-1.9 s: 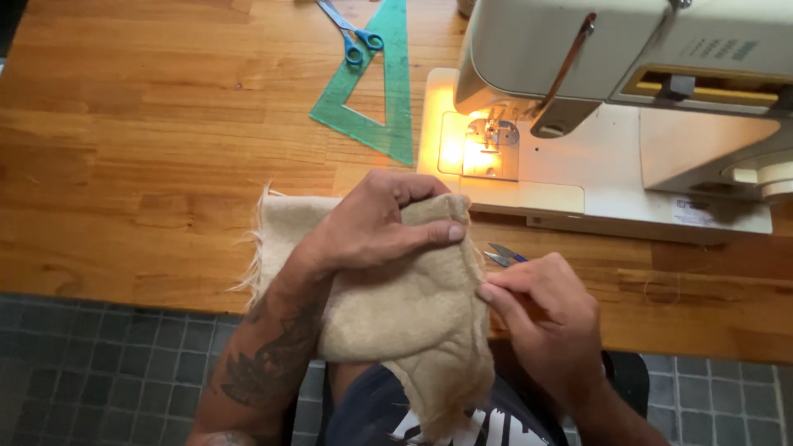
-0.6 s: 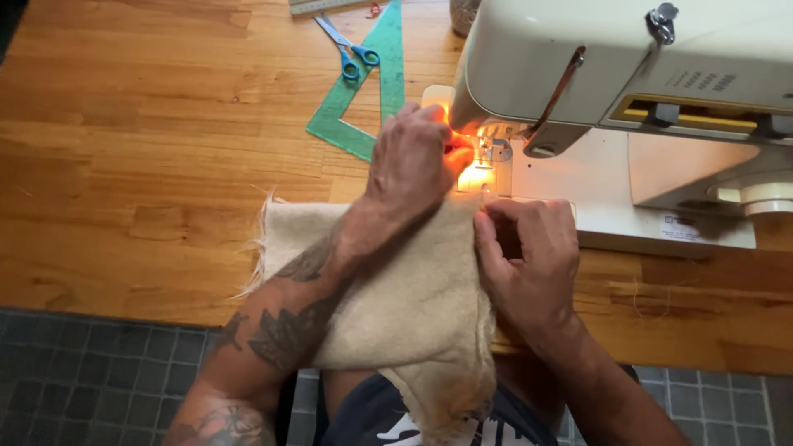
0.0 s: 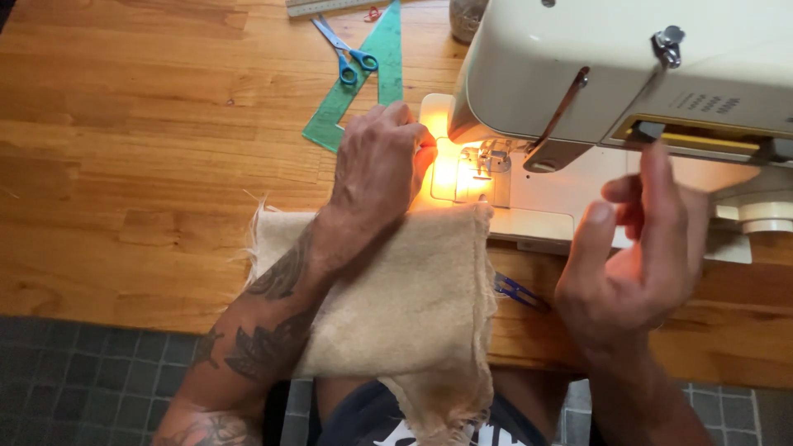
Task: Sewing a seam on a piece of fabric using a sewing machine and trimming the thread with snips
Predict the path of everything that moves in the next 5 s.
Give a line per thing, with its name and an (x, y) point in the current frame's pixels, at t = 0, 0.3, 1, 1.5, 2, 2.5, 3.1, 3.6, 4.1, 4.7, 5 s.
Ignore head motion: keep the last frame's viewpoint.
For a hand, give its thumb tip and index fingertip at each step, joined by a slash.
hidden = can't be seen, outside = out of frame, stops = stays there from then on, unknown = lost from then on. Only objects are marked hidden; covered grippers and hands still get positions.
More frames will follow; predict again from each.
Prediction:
beige frayed fabric: (390, 304) (384, 306) (389, 309) (376, 303) (377, 297) (378, 280) (368, 267) (365, 269) (362, 265) stops
left hand: (427, 149)/(425, 148) (456, 162)/(444, 152) (473, 174)/(457, 159) (457, 240)/(449, 221) (451, 214)/(444, 175) (432, 162)/(411, 156) (477, 211)/(475, 188) (472, 211)/(486, 173) (465, 220)/(487, 187) stops
right hand: (603, 204)/(647, 157) (469, 234)/(469, 216) (464, 228)/(470, 209) (470, 225)/(477, 214) (475, 209)/(476, 198) (469, 207)/(473, 184) (479, 202)/(482, 181) (486, 196)/(516, 179) (508, 177)/(558, 184) (518, 192)/(544, 200) (515, 187)/(539, 196)

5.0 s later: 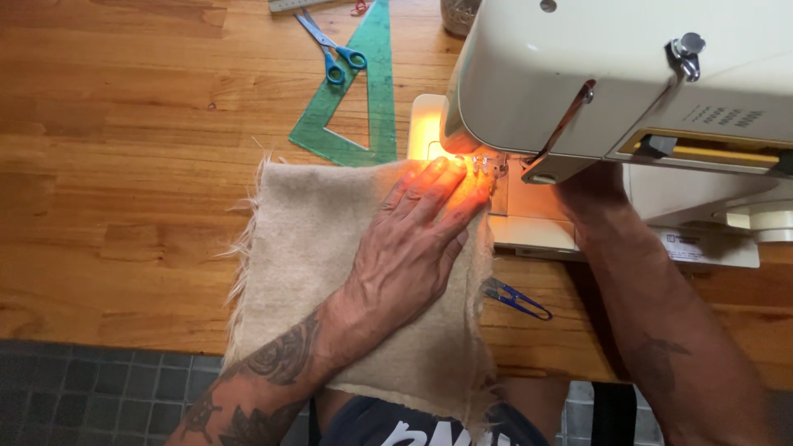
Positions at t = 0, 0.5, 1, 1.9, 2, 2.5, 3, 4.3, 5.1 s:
beige frayed fabric: (357, 279) (354, 278) (368, 285) (362, 284) (362, 282) (372, 283) (373, 280) (375, 274) (384, 259)
left hand: (465, 230)/(486, 198) (468, 226)/(487, 193) (461, 205)/(472, 185) (457, 218)/(471, 177) (456, 215)/(471, 175) (466, 169)/(455, 167) (465, 166)/(447, 169) (471, 153)/(431, 130) (458, 136)/(454, 130)
right hand: (517, 188)/(541, 197) (527, 176)/(550, 194) (471, 247)/(479, 217) (471, 250)/(484, 212) (466, 249)/(489, 193) (461, 248)/(481, 201) (441, 253)/(463, 217) (425, 237)/(467, 200) (424, 251)/(463, 211)

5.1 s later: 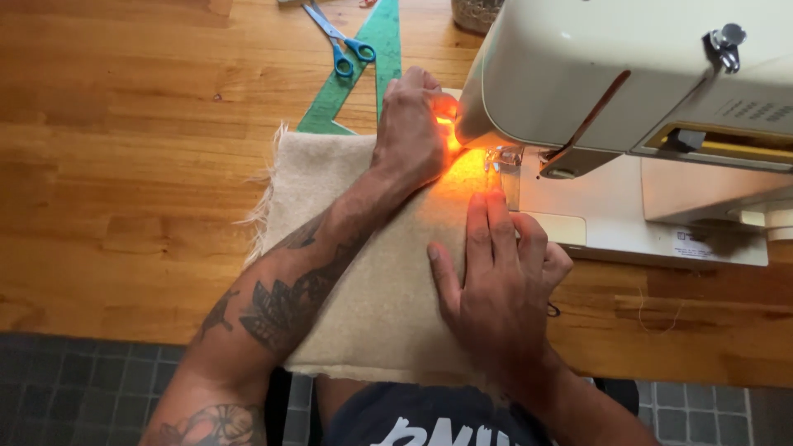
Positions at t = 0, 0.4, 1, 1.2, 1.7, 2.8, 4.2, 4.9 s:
beige frayed fabric: (390, 254) (391, 250) (370, 238) (367, 237) (363, 226) (364, 207) (366, 193) (366, 184)
left hand: (465, 130)/(461, 124) (438, 122)/(459, 111) (466, 208)/(471, 160) (469, 208)/(471, 157) (470, 203)/(471, 154) (473, 198)/(479, 158) (469, 211)/(481, 161) (472, 196)/(481, 142)
right hand: (432, 245)/(473, 205) (431, 250)/(472, 208) (451, 245)/(477, 200) (456, 250)/(477, 209) (458, 249)/(480, 209) (466, 240)/(483, 202) (488, 229)/(495, 213) (486, 222)/(499, 196)

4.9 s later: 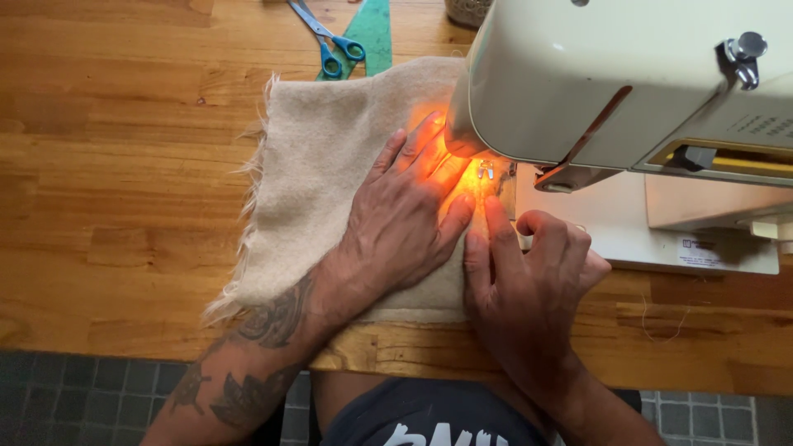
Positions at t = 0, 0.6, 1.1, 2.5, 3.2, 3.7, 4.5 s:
beige frayed fabric: (353, 192) (354, 184) (352, 181) (356, 169) (358, 160) (356, 149) (355, 136)
left hand: (465, 203)/(474, 146) (460, 213)/(461, 163) (460, 203)/(464, 153) (466, 205)/(466, 157) stops
right hand: (479, 232)/(493, 204) (474, 242)/(488, 208) (474, 236)/(489, 202) (479, 238)/(488, 201) (479, 248)/(485, 217) (478, 244)/(481, 217) (475, 249)/(478, 221)

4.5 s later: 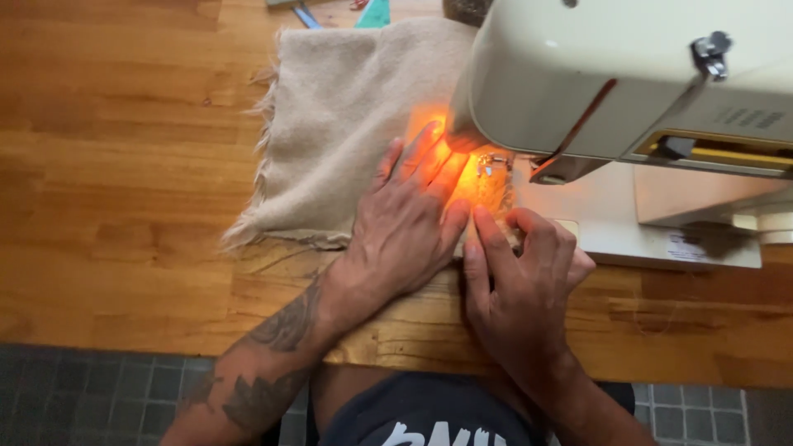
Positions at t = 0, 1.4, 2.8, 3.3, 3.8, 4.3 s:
beige frayed fabric: (359, 136) (359, 124) (358, 113) (361, 113) (356, 112) (353, 107)
left hand: (461, 209)/(462, 163) (466, 176)/(460, 112) (473, 155)/(455, 84) (475, 155)/(456, 84) (470, 158)/(459, 82) (460, 157)/(457, 84)
right hand: (473, 243)/(476, 217) (503, 248)/(496, 225) (511, 253)/(496, 227) (491, 221)/(499, 192) (496, 225)/(498, 192) (513, 223)/(513, 199)

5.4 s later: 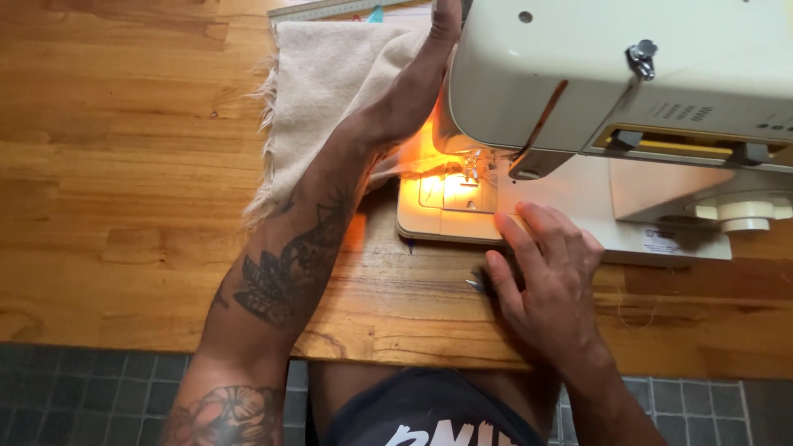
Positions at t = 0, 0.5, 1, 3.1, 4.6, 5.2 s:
beige frayed fabric: (341, 99) (341, 99) (339, 92) (318, 103) (281, 164) (282, 171)
blue thread snips: (486, 287) (486, 287) (486, 287) (486, 287) (393, 252) (421, 270)
left hand: outside/(527, 18) (421, 17)/(492, 31) (447, 29)/(487, 39) (412, 176)/(399, 162) (379, 248)/(374, 213) (364, 287)/(374, 253)
right hand: (492, 254)/(499, 221) (491, 252)/(500, 220) (492, 254)/(499, 221) (728, 306)/(719, 297) (406, 269)/(392, 281) (429, 288)/(416, 284)

